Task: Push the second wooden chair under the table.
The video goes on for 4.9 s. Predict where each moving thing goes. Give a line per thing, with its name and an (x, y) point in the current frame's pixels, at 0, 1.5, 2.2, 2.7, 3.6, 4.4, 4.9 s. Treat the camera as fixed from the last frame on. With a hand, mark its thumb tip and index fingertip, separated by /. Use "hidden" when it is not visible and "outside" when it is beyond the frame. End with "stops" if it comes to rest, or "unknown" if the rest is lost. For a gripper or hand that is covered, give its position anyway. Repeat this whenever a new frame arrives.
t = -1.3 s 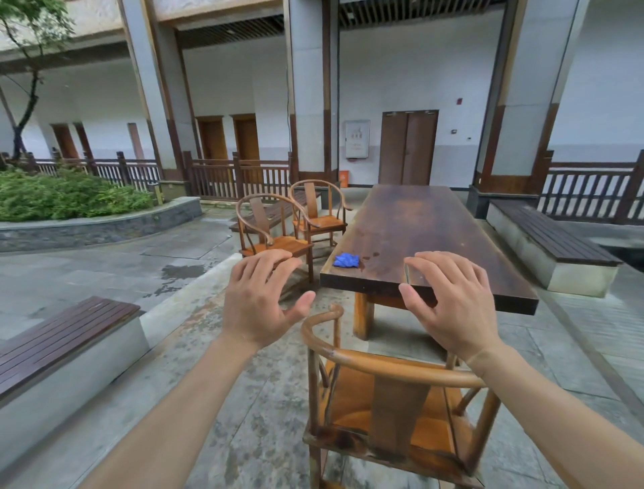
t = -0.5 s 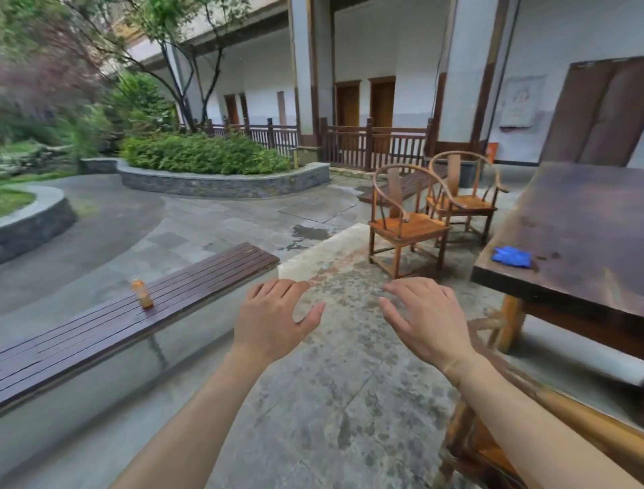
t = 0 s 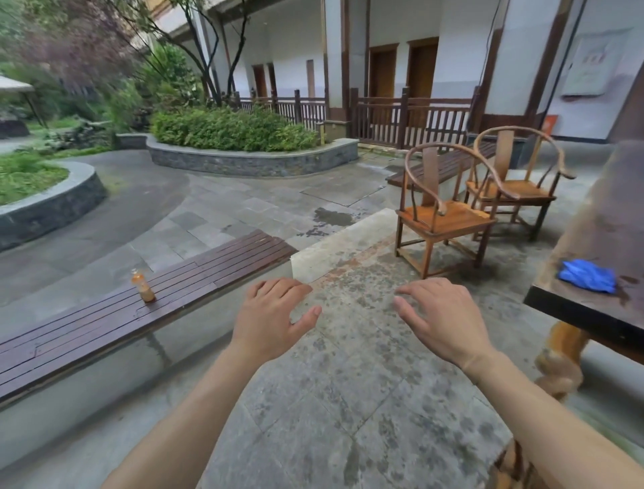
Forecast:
left hand: (318, 298)/(309, 288) (328, 159)/(325, 161) (324, 142)/(321, 143) (322, 131)/(321, 133) (358, 119)/(358, 120) (405, 117)/(407, 119) (434, 117)/(438, 119)
right hand: (399, 294)/(397, 290) (362, 156)/(364, 159) (346, 139)/(348, 141) (342, 129)/(345, 131) (373, 119)/(376, 121) (413, 119)/(417, 121) (437, 118)/(441, 121)

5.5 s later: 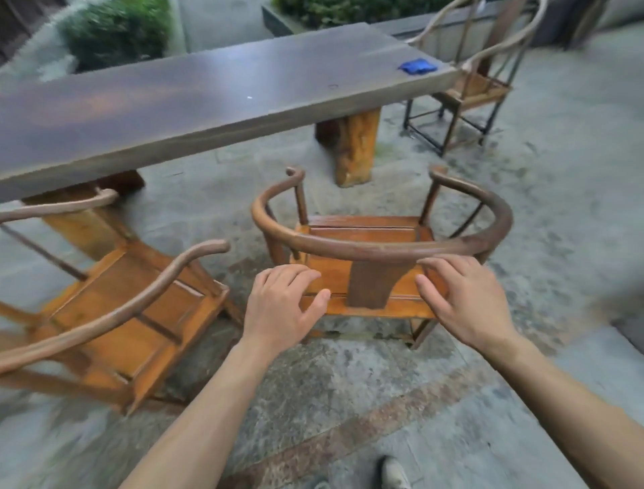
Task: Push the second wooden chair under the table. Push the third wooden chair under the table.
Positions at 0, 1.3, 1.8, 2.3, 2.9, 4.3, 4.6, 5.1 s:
wooden round-back armchair: (367, 267) (367, 275) (364, 276) (370, 273) (377, 256) (385, 232) (382, 223) (382, 223)
left hand: (321, 289)/(314, 278) (338, 303)/(332, 298) (339, 302)/(332, 296) (349, 297)/(340, 293) (361, 279)/(351, 277) (372, 258)/(363, 253) (364, 251)/(355, 245) (265, 228)/(253, 204)
right hand: (421, 276)/(422, 266) (396, 304)/(399, 297) (397, 302)/(400, 297) (404, 295)/(406, 289) (412, 270)/(412, 265) (414, 246)/(416, 238) (415, 237)/(416, 228) (367, 204)/(363, 184)

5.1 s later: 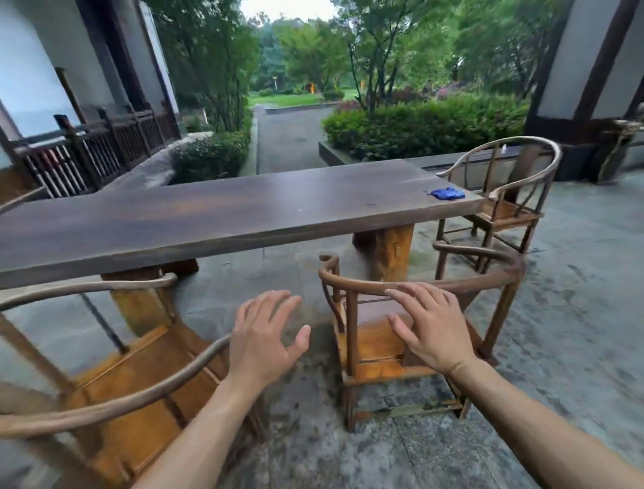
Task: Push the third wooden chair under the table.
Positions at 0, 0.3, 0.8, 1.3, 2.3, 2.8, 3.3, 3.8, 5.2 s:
left hand: (297, 326)/(290, 304) (237, 344)/(234, 305) (2, 444)/(5, 394) outside outside outside outside outside outside
right hand: (390, 315)/(388, 296) (329, 317)/(327, 295) (180, 351)/(187, 325) outside outside outside outside outside outside

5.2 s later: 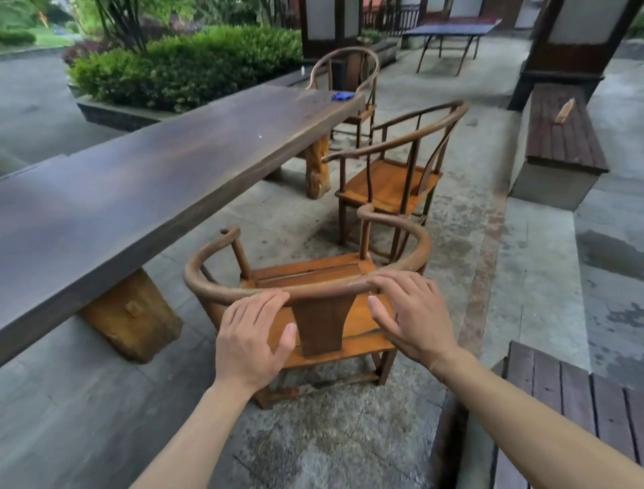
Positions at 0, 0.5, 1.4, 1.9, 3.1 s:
wooden round-back armchair: (314, 308) (314, 308) (314, 316) (314, 318) (300, 281)
left hand: (287, 323)/(285, 300) (290, 353)/(287, 345) (291, 359)/(281, 354) (291, 355)/(280, 352) (308, 308)/(295, 314)
right hand: (371, 299)/(370, 285) (369, 338)/(369, 330) (347, 344)/(349, 337) (347, 342)/(349, 335) (341, 279)/(339, 276)

